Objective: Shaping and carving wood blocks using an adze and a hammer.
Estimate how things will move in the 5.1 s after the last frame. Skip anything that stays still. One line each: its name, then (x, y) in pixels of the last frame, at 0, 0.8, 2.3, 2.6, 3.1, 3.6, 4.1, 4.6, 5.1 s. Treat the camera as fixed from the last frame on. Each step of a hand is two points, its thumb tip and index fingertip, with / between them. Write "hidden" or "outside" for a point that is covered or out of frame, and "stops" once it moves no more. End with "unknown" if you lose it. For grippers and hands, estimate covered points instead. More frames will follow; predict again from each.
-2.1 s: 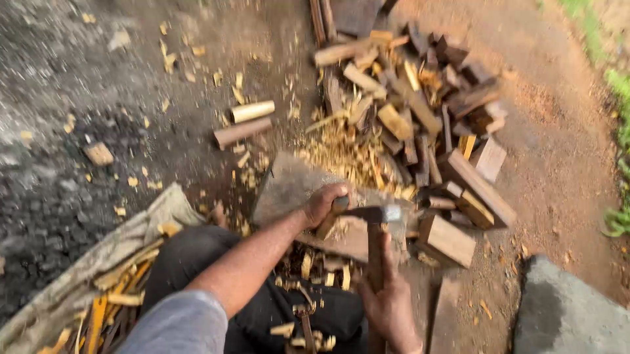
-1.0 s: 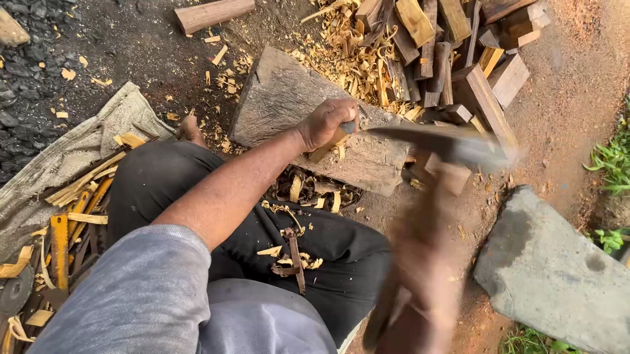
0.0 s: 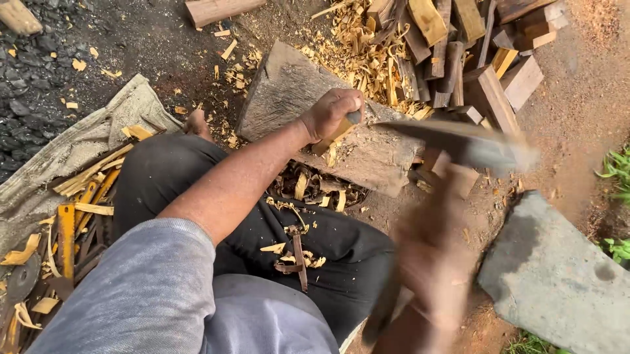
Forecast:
steel adze with wooden handle: (438, 202) (489, 213) (371, 184) (501, 218) (445, 198) (366, 191) (369, 195) (434, 185) (444, 193)
left hand: (358, 102)/(355, 117) (354, 98)/(353, 115) (356, 104)/(354, 118) (352, 100)/(353, 114) (353, 97)/(353, 112) (358, 89)/(350, 93) (356, 83)/(351, 100) (359, 108)/(357, 114) (359, 109)/(355, 114)
right hand: (397, 225)/(431, 179) (422, 231)/(488, 198) (369, 217)/(383, 176) (390, 225)/(408, 200) (402, 227)/(468, 196) (350, 214)/(380, 172) (349, 215)/(384, 172) (390, 213)/(438, 169) (384, 207)/(446, 163)

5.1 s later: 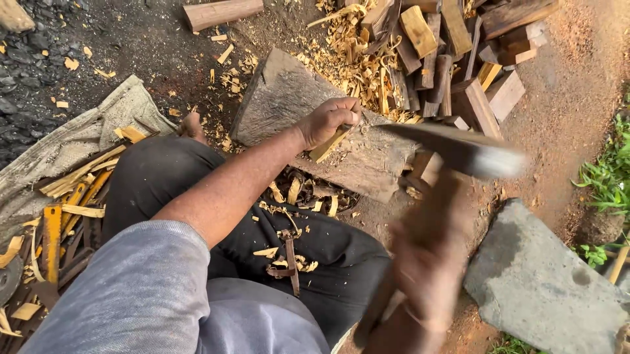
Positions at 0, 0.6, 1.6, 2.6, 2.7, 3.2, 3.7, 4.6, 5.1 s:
steel adze with wooden handle: (438, 202) (380, 181) (369, 187) (363, 190) (388, 191) (368, 192) (383, 192) (452, 204) (445, 200)
right hand: (379, 214)/(441, 173) (366, 213)/(405, 168) (354, 213)/(395, 165) (352, 213)/(386, 169) (364, 219)/(412, 173) (349, 219)/(382, 170) (355, 219)/(398, 176) (394, 226)/(467, 188) (390, 221)/(458, 182)

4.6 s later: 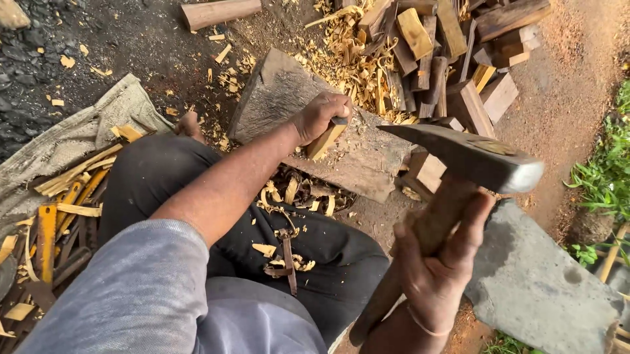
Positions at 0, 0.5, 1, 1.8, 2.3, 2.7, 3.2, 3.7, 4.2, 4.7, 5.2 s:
steel adze with wooden handle: (446, 206) (439, 202) (493, 215) (387, 185) (387, 186) (348, 192) (357, 204) (427, 209) (375, 189) (367, 192) (377, 189)
left hand: (346, 111)/(340, 120) (342, 113)/(338, 120) (344, 117)/(335, 124) (344, 113)/(335, 125) (347, 114)/(339, 125) (345, 107)/(340, 117) (341, 92)/(342, 112) (341, 87)/(340, 116) (344, 104)/(340, 119) (353, 122)/(350, 126) (353, 124)/(348, 129)
right hand: (390, 228)/(460, 190) (386, 223)/(451, 185) (424, 235)/(530, 212) (361, 213)/(405, 168) (363, 212)/(408, 167) (340, 215)/(365, 170) (336, 223)/(371, 184) (382, 235)/(432, 192) (354, 214)/(396, 166) (356, 220)/(392, 172) (363, 217)/(401, 171)

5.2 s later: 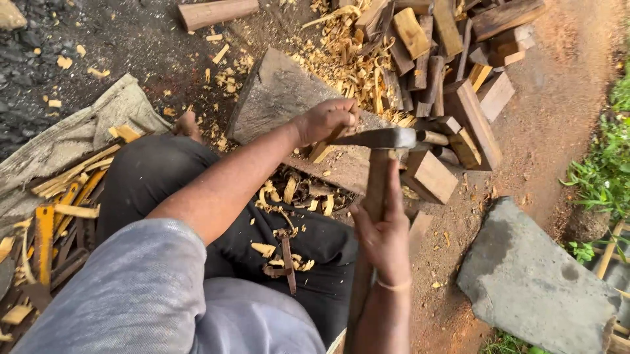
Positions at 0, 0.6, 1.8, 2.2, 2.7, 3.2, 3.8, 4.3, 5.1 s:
steel adze with wooden handle: (377, 183) (400, 188) (415, 201) (425, 198) (415, 202) (398, 201) (357, 204) (381, 204) (412, 216)
left hand: (352, 119)/(347, 124) (354, 122)/(350, 128) (352, 116)/(345, 122) (353, 119)/(348, 124) (351, 118)/(349, 124) (351, 114)/(346, 121) (356, 116)/(348, 110) (357, 125)/(355, 126) (349, 113)/(346, 120)
right hand: (363, 211)/(401, 164) (376, 218)/(424, 170) (377, 220)/(426, 180) (361, 218)/(400, 171) (377, 223)/(434, 181) (364, 217)/(406, 171) (338, 225)/(371, 182) (357, 227)/(400, 183) (366, 232)/(412, 188)

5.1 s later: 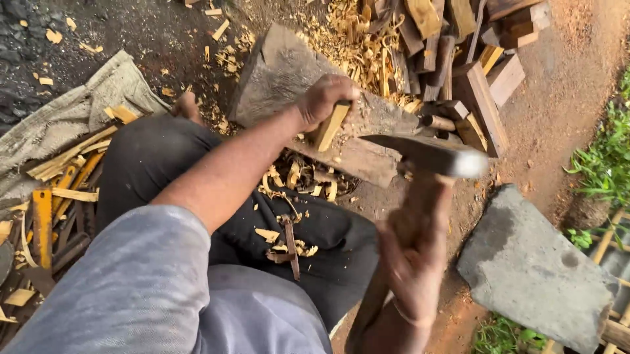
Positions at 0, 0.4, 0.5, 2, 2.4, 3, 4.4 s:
steel adze with wooden handle: (418, 204) (398, 193) (419, 204) (416, 182) (513, 208) (418, 175) (537, 218)
right hand: (370, 219)/(420, 175) (362, 212)/(399, 169) (360, 212)/(397, 167) (378, 207)/(421, 154) (436, 231)/(546, 208) (379, 186)/(430, 150) (448, 239)/(563, 220)

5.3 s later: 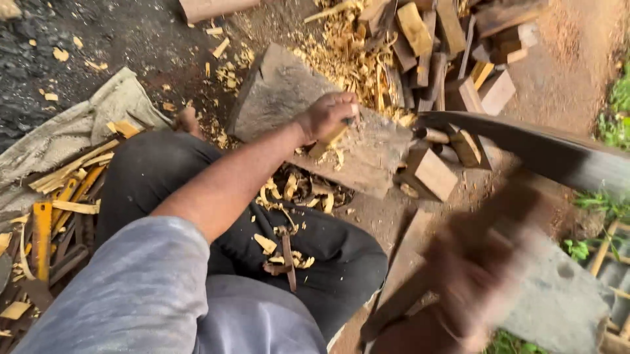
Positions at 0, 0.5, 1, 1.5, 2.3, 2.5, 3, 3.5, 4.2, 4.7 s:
steel adze with wooden handle: (507, 211) (374, 175) (364, 182) (527, 236) (357, 189) (428, 199) (362, 199) (369, 192) (374, 189) (365, 194)
left hand: (355, 116)/(352, 120) (355, 105)/(353, 116) (354, 114)/(349, 123) (352, 112)/(350, 123) (351, 112)/(350, 123) (347, 106)/(347, 117) (344, 92)/(343, 112) (350, 106)/(343, 116) (352, 100)/(348, 109) (359, 104)/(354, 109)
right hand: (444, 234)/(512, 214) (356, 202)/(393, 155) (360, 213)/(394, 175) (444, 245)/(559, 232) (343, 213)/(373, 166) (387, 226)/(448, 191) (343, 218)/(374, 178) (362, 226)/(382, 197) (353, 221)/(390, 170) (349, 221)/(381, 177)

